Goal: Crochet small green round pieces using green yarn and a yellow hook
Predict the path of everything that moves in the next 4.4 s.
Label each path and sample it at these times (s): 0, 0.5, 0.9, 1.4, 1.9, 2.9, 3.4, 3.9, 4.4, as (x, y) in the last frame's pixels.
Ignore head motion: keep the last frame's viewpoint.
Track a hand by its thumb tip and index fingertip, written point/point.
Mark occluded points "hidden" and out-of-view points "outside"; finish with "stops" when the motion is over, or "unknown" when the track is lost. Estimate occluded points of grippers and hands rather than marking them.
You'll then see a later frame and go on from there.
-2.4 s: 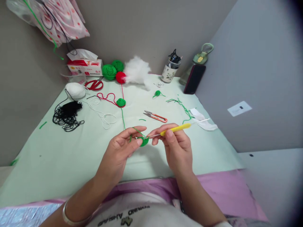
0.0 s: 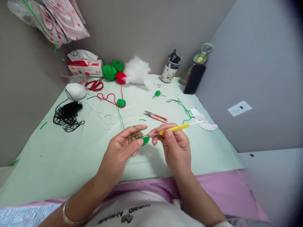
yellow-handled crochet hook: (175, 129) (157, 166) (176, 139) (174, 128) (175, 140) (178, 129) (176, 155) (178, 138) (183, 134)
left hand: (145, 137)/(146, 127) (147, 136)/(146, 123) (150, 137)/(149, 125) (150, 143)/(152, 128) (149, 138)/(145, 122) (146, 139)/(147, 126) (144, 140)/(145, 127) (149, 139)/(149, 124) (145, 134)/(147, 126)
right hand: (166, 129)/(157, 132) (150, 148)/(140, 143) (157, 137)/(149, 136) (166, 129)/(159, 134) (152, 140)/(149, 138) (164, 131)/(158, 135) (155, 147)/(146, 144) (159, 136)/(152, 137) (164, 134)/(158, 134)

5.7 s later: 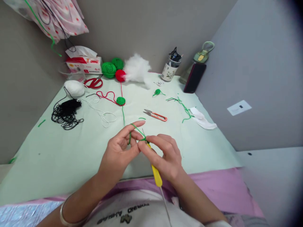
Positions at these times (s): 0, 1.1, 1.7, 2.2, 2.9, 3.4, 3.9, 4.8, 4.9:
yellow-handled crochet hook: hidden (180, 140) (173, 128) (175, 131) (172, 158) (171, 135) (173, 132) (184, 145) (179, 136)
left hand: (146, 139)/(146, 124) (146, 138)/(149, 125) (150, 147)/(152, 129) (145, 138)/(149, 129) (145, 138)/(145, 123) (148, 139)/(148, 124) (147, 140)/(144, 120) (145, 138)/(147, 125) (146, 138)/(147, 125)

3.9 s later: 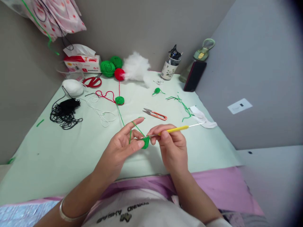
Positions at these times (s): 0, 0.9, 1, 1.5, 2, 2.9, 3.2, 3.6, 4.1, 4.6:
yellow-handled crochet hook: (174, 130) (185, 143) (180, 134) (183, 140) (169, 127) (157, 171) (190, 138) (177, 134) (184, 139) (187, 138)
left hand: (146, 138)/(143, 118) (144, 137)/(146, 123) (145, 137)/(146, 123) (144, 136)/(148, 126) (145, 141)/(146, 126) (147, 142)/(144, 122) (143, 137)/(146, 124) (147, 143)/(148, 128) (146, 141)/(145, 129) (145, 137)/(147, 124)
right hand: (161, 130)/(153, 133) (161, 140)/(152, 138) (161, 135)/(152, 137) (159, 137)/(152, 135) (160, 127)/(155, 132) (148, 147)/(138, 148) (170, 137)/(161, 138) (161, 135)/(153, 136) (162, 140)/(153, 140) (165, 138)/(157, 137)

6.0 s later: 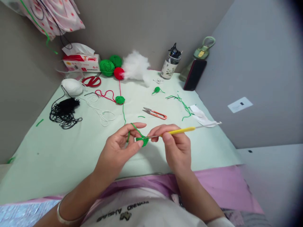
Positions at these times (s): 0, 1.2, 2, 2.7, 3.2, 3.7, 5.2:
yellow-handled crochet hook: (180, 131) (176, 136) (176, 127) (158, 171) (179, 135) (176, 129) (180, 152)
green round crochet piece with working yarn: (143, 141) (147, 141) (146, 143) (144, 139) (145, 140) (143, 148) (145, 141)
left hand: (144, 139)/(144, 126) (148, 136)/(148, 125) (148, 143)/(149, 131) (147, 140)/(146, 122) (149, 140)/(149, 123) (148, 147)/(154, 130) (146, 135)/(149, 125)
right hand: (163, 133)/(155, 136) (160, 134)/(153, 134) (164, 129)/(157, 135) (147, 146)/(137, 148) (163, 137)/(156, 137) (167, 131)/(161, 136) (158, 142)/(150, 140)

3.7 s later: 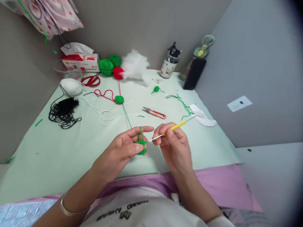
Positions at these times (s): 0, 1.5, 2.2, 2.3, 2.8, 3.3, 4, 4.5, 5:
yellow-handled crochet hook: (175, 127) (179, 150) (185, 136) (179, 132) (176, 128) (178, 151) (185, 138) (172, 126) (178, 132)
green round crochet piece with working yarn: (142, 147) (143, 140) (140, 138) (143, 140) (143, 142) (144, 140) (138, 138) (144, 142) (142, 140)
left hand: (147, 146)/(152, 129) (145, 134)/(148, 123) (144, 132)/(148, 124) (145, 134)/(147, 125) (145, 140)/(146, 129) (144, 134)/(148, 123) (142, 132)/(147, 125) (146, 140)/(147, 126) (144, 141)/(147, 127)
right hand: (166, 129)/(159, 135) (157, 141)/(149, 139) (162, 134)/(155, 132) (162, 132)/(154, 132) (163, 130)/(155, 133) (156, 141)/(148, 138) (162, 135)/(155, 133) (163, 126)/(157, 131) (160, 135)/(152, 138)

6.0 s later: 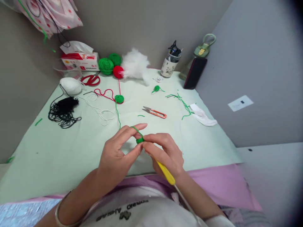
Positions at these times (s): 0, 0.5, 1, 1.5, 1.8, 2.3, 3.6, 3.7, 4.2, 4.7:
yellow-handled crochet hook: (165, 171) (182, 135) (173, 128) (177, 132) (175, 128) (166, 172) (172, 129) (173, 129) (178, 132) (152, 171)
green round crochet piece with working yarn: (140, 141) (139, 143) (138, 149) (146, 144) (142, 144) (142, 140) (144, 142) (143, 143) (143, 144) (140, 140)
left hand: (144, 140)/(146, 125) (141, 136)/(144, 125) (140, 144)/(150, 127) (146, 142)/(148, 128) (143, 142)/(145, 129) (145, 139)/(143, 119) (145, 140)/(145, 124) (145, 140)/(145, 126) (143, 141)/(143, 127) (143, 139)/(142, 122)
right hand: (149, 149)/(139, 147) (164, 135)/(156, 137) (163, 129)/(157, 134) (160, 133)/(154, 134) (164, 129)/(156, 134) (148, 148)/(140, 145) (160, 130)/(153, 132) (162, 129)/(155, 134) (162, 134)/(153, 137) (142, 146)/(134, 146)

